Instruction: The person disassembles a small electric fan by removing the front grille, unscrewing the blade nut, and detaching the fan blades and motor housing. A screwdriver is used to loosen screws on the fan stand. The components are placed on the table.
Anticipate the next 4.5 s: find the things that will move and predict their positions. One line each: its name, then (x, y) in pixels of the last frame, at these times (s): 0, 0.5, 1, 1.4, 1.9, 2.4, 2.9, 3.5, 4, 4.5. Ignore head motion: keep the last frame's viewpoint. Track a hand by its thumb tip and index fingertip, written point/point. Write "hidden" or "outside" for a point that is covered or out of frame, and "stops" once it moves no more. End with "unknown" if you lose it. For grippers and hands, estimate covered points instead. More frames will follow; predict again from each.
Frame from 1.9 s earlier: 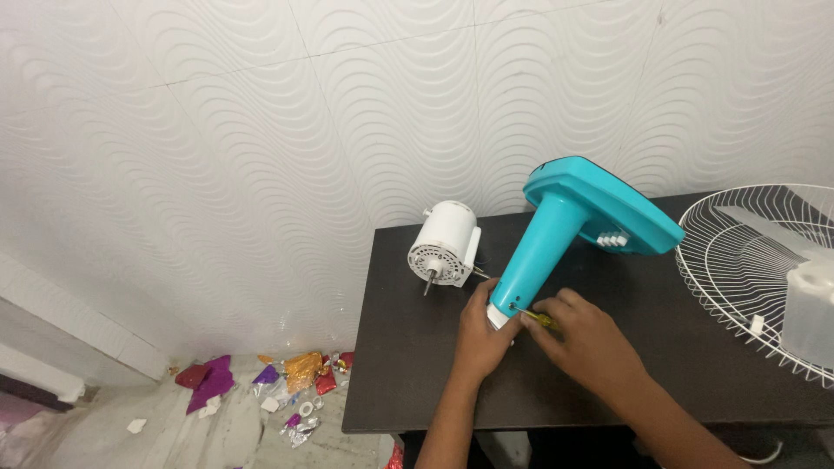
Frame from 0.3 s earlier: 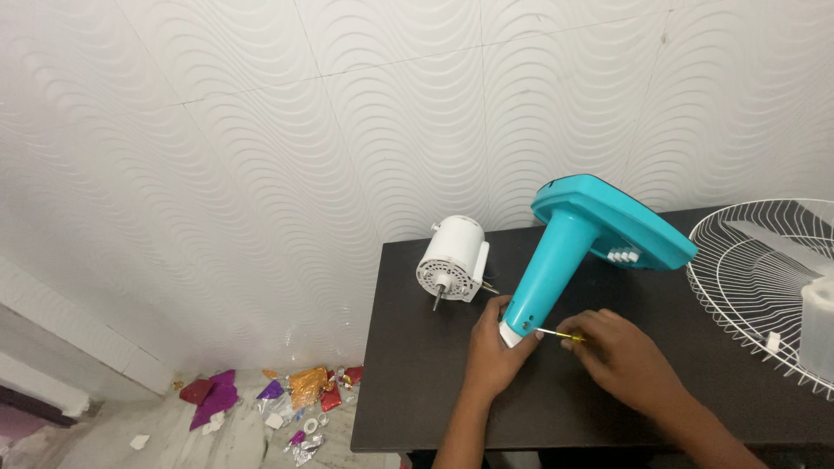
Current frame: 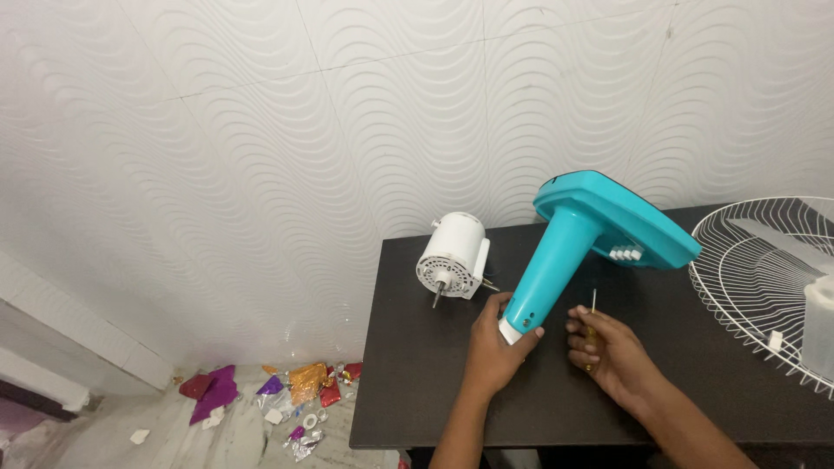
turquoise fan stand with base: (573, 232) (574, 231) (579, 233) (578, 234) (576, 235) (559, 227) (556, 228) (557, 229) (555, 236) (546, 238)
yellow-handled screwdriver: (592, 331) (557, 340) (563, 341) (564, 341) (562, 339) (593, 290) (572, 302) (583, 330) (795, 328) (779, 335)
small metal nut: (526, 322) (526, 322) (526, 322) (526, 322) (526, 322) (526, 322) (552, 298) hidden hidden hidden
left hand: (542, 331)/(518, 298) (535, 323)/(511, 291) (536, 328)/(515, 293) (535, 327)/(514, 295) (536, 328)/(514, 296) (525, 316)/(503, 292) (522, 317)/(499, 292) (524, 318)/(502, 292) (533, 323)/(509, 301) (531, 324)/(510, 308)
right hand: (583, 308)/(572, 315) (559, 354)/(553, 329) (558, 349)/(554, 328) (556, 353)/(552, 332) (550, 342)/(550, 335) (596, 298)/(600, 292) (556, 306)/(556, 295) (572, 337)/(575, 327) (760, 320)/(777, 317) (764, 338)/(781, 334)

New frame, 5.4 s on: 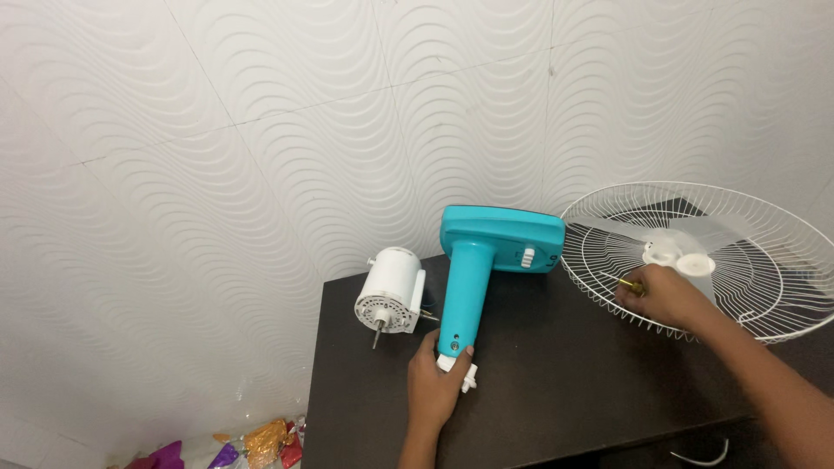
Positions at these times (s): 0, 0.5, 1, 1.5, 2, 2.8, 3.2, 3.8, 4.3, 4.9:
turquoise fan stand with base: (474, 263) (475, 263) (485, 257) (495, 249) (498, 251) (499, 254) (498, 254) (493, 255) stops
yellow-handled screwdriver: (633, 287) (633, 288) (602, 304) (516, 358) (498, 354) (507, 346) (494, 351) (490, 359) (487, 361) (493, 364)
left hand: (471, 348)/(451, 335) (473, 347)/(454, 335) (472, 344)/(444, 323) (461, 340)/(434, 311) (464, 343)/(439, 313) (468, 349)/(435, 310) (466, 351)/(439, 311) stops
right hand: (619, 298)/(624, 296) (622, 299)/(632, 299) (601, 311)/(596, 293) (515, 365)/(505, 351) (499, 360)/(487, 346) (489, 361)/(488, 347) (463, 354)/(473, 349) (463, 358)/(468, 342) (465, 360)/(469, 348) (469, 361)/(475, 353)

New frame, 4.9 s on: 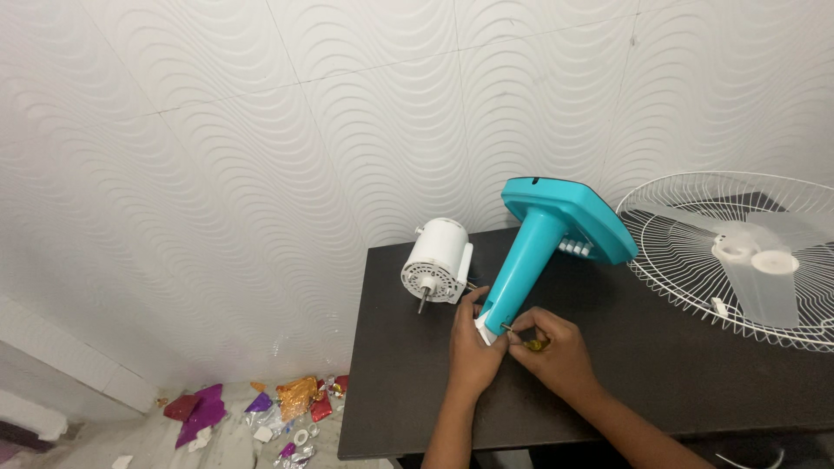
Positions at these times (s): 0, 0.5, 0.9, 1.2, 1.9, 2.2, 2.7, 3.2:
yellow-handled screwdriver: (534, 344) (543, 341) (549, 329) (553, 326) (739, 276) (728, 269) (675, 269) (664, 273)
long metal bolt: (508, 328) (512, 326) (514, 315) (522, 313) (693, 283) hidden hidden hidden
right hand: (509, 339)/(516, 332) (517, 334)/(524, 330) (526, 325)/(522, 319) (524, 321)/(526, 314) (696, 294)/(701, 293) (699, 287)/(701, 281) (672, 278)/(672, 272) (684, 284)/(672, 273)

